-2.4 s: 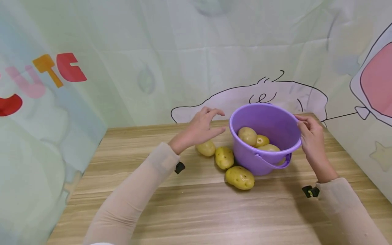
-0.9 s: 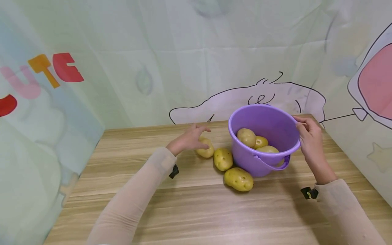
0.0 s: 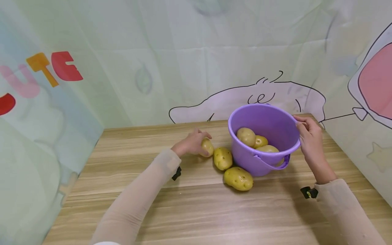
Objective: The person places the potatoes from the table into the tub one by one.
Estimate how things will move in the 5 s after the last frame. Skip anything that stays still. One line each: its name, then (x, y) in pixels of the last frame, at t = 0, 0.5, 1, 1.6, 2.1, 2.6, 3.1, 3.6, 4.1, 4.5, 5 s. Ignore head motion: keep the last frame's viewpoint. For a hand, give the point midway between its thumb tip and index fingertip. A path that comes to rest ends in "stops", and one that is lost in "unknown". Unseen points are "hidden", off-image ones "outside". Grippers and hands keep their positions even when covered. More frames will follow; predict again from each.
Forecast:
smooth pale tan potato: (205, 148) (206, 148) (206, 149) (205, 147) (203, 145) (205, 145) (208, 144) (211, 142) (214, 137) (221, 132) (234, 129)
left hand: (203, 146) (203, 147) (203, 149) (201, 147) (201, 146) (202, 145) (206, 145) (208, 142) (212, 137) (218, 132) (232, 129)

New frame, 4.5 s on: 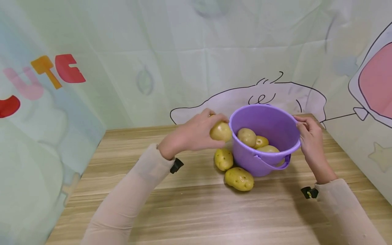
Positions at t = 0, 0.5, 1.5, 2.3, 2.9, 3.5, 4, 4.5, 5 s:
smooth pale tan potato: (221, 132) (234, 129) (254, 131) (258, 131) (260, 131) (249, 138) stops
left hand: (219, 133) (232, 129) (251, 131) (254, 130) (256, 130) (254, 128) (249, 125) (240, 120) (228, 114)

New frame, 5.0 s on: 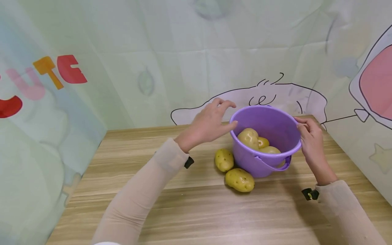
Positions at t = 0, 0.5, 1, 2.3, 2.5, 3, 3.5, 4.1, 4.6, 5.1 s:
left hand: (228, 115) (219, 114) (218, 121) (222, 144) (222, 146) (224, 150) (224, 153) (225, 155) stops

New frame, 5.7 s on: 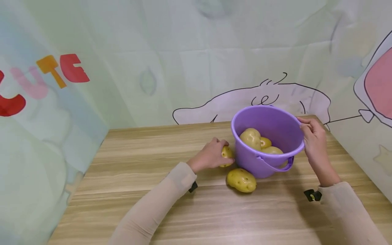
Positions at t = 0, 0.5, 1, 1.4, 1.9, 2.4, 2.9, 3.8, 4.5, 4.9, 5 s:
yellow spotted potato: (226, 156) (225, 151) (224, 147) (223, 143) (219, 139) (217, 135) (217, 131) (236, 124) (257, 125) (262, 129) (264, 130)
left hand: (223, 152) (222, 147) (223, 143) (220, 141) (217, 136) (215, 132) (216, 128) (235, 122) (256, 123) (261, 128) (263, 129)

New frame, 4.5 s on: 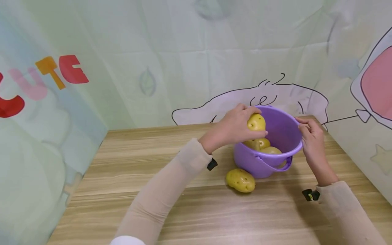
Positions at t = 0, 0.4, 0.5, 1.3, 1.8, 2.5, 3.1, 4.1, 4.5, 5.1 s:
yellow spotted potato: (256, 125) (261, 129) (263, 130) (264, 144) stops
left hand: (254, 124) (259, 128) (261, 129) (263, 131) (257, 129) (241, 133) (229, 140) (228, 162) (230, 169) (234, 175)

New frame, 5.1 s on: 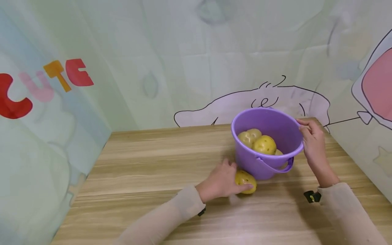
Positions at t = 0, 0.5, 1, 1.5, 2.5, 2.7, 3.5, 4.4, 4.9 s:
long yellow spotted potato: (243, 182) (243, 181) (244, 181) (244, 180) (243, 181) (242, 180) (234, 175) (226, 168) (222, 160)
left hand: (235, 176) (237, 180) (238, 182) (239, 182) (239, 180) (237, 180) (230, 176) (222, 171) (218, 161)

